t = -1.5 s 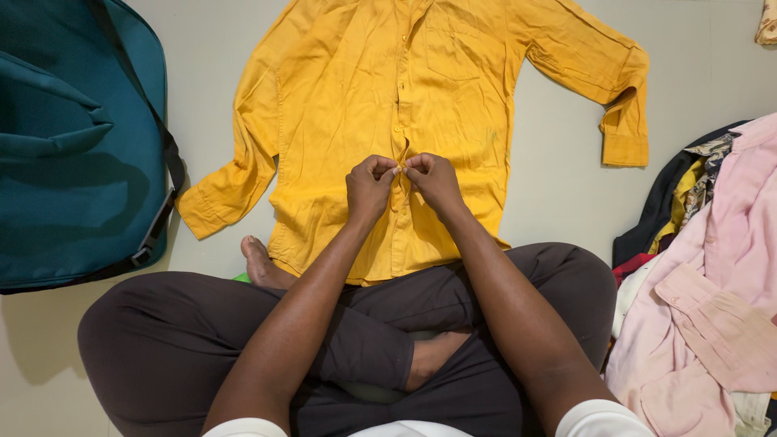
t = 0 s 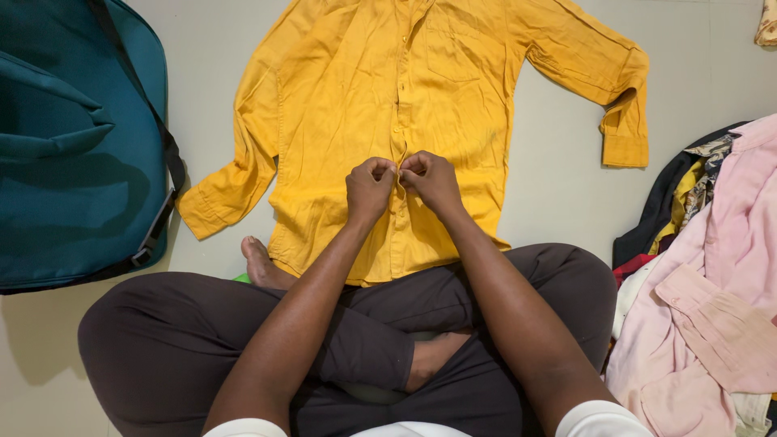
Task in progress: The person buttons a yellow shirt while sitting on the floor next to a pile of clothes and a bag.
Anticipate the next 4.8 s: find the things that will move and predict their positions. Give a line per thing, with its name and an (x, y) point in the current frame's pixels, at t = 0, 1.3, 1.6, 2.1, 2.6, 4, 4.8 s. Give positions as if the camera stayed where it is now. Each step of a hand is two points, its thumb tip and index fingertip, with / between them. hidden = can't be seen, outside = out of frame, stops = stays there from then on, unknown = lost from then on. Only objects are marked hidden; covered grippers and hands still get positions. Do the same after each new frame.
left hand: (394, 166)/(392, 168) (394, 168)/(389, 170) (392, 168)/(388, 168) (392, 170)/(387, 168) (385, 175)/(352, 134) (391, 172)/(378, 159) (393, 166)/(381, 155)
right hand: (403, 171)/(405, 169) (400, 175)/(402, 168) (401, 174)/(403, 168) (399, 176)/(400, 166) (410, 205)/(439, 136) (425, 162)/(429, 159) (403, 158)/(405, 154)

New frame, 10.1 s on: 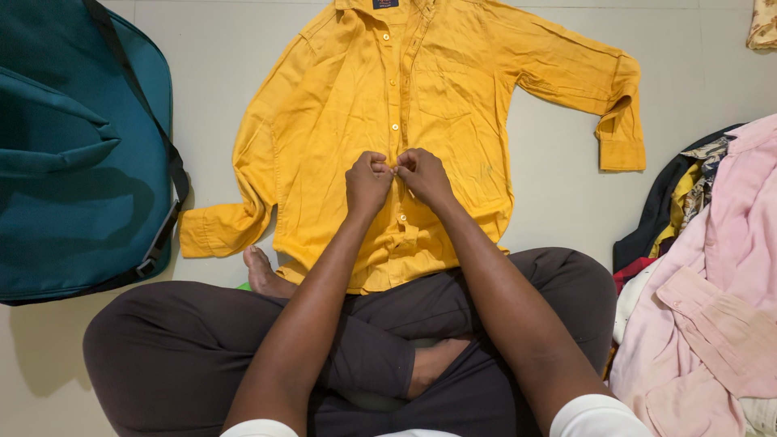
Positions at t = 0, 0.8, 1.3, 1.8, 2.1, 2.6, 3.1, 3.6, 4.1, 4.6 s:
right hand: (396, 168)/(402, 165) (409, 166)/(416, 151) (408, 170)/(411, 159) (404, 163)/(409, 164) stops

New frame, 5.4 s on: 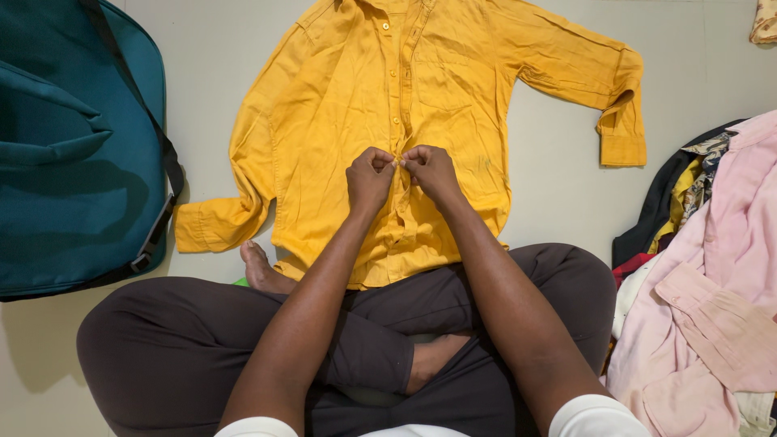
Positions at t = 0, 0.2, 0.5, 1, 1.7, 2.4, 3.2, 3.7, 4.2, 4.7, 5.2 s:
left hand: (393, 162)/(389, 161) (393, 161)/(389, 161) (394, 161)/(389, 162) (393, 159)/(389, 160) (392, 159)/(388, 160) (392, 159)/(389, 159) (391, 156)/(387, 158) (392, 155)/(387, 159) (392, 154)/(387, 157) (392, 155)/(386, 157) (390, 156)/(376, 147)

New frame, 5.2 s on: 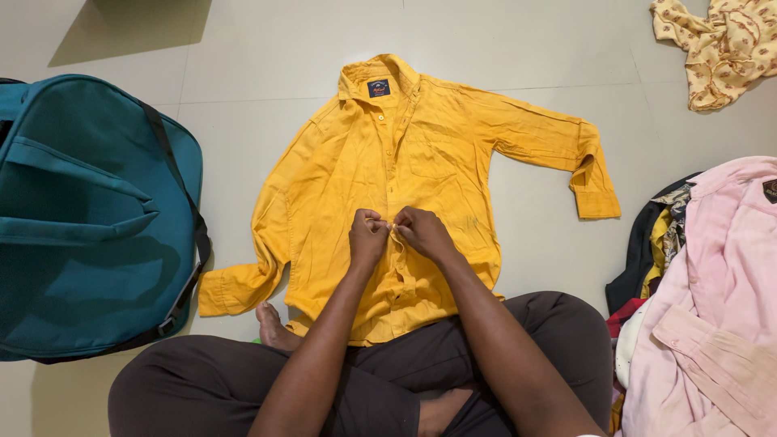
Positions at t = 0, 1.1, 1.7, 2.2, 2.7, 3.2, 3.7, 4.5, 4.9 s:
yellow long-sleeved shirt: (391, 195) (372, 228) (372, 228) (372, 228) (372, 228) (372, 228) (381, 185) (380, 205) (376, 204)
right hand: (399, 228)/(399, 223) (312, 332)/(307, 323) (277, 366)/(268, 362) (302, 301)/(292, 294) (482, 223)/(485, 212) (430, 196)/(429, 192) (403, 207)/(414, 179) (408, 230)/(425, 197) (407, 216)/(420, 187)

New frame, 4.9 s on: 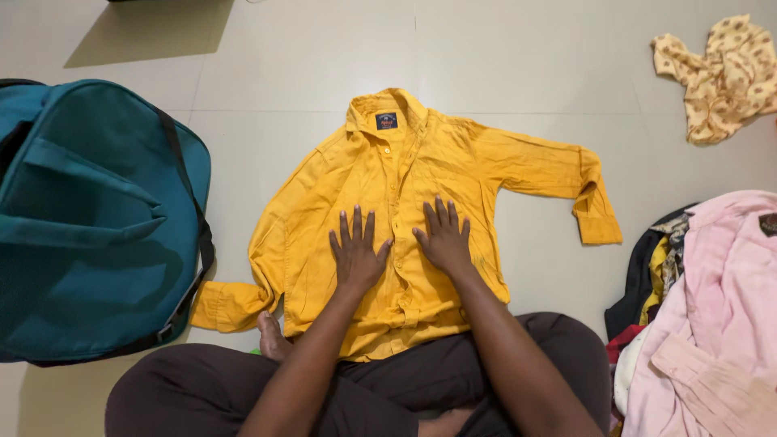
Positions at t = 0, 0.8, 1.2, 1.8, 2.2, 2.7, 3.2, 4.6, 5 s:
left hand: (389, 243)/(370, 212) (382, 226)/(380, 221) (396, 233)/(390, 226) (397, 224)/(391, 221) (393, 222)/(389, 221) (390, 217)/(385, 218) (394, 223)/(391, 218) stops
right hand: (416, 231)/(429, 204) (394, 236)/(402, 224) (413, 229)/(415, 217) (411, 228)/(405, 222) (402, 222)/(404, 223) (408, 223)/(412, 211) (408, 221)/(409, 221) stops

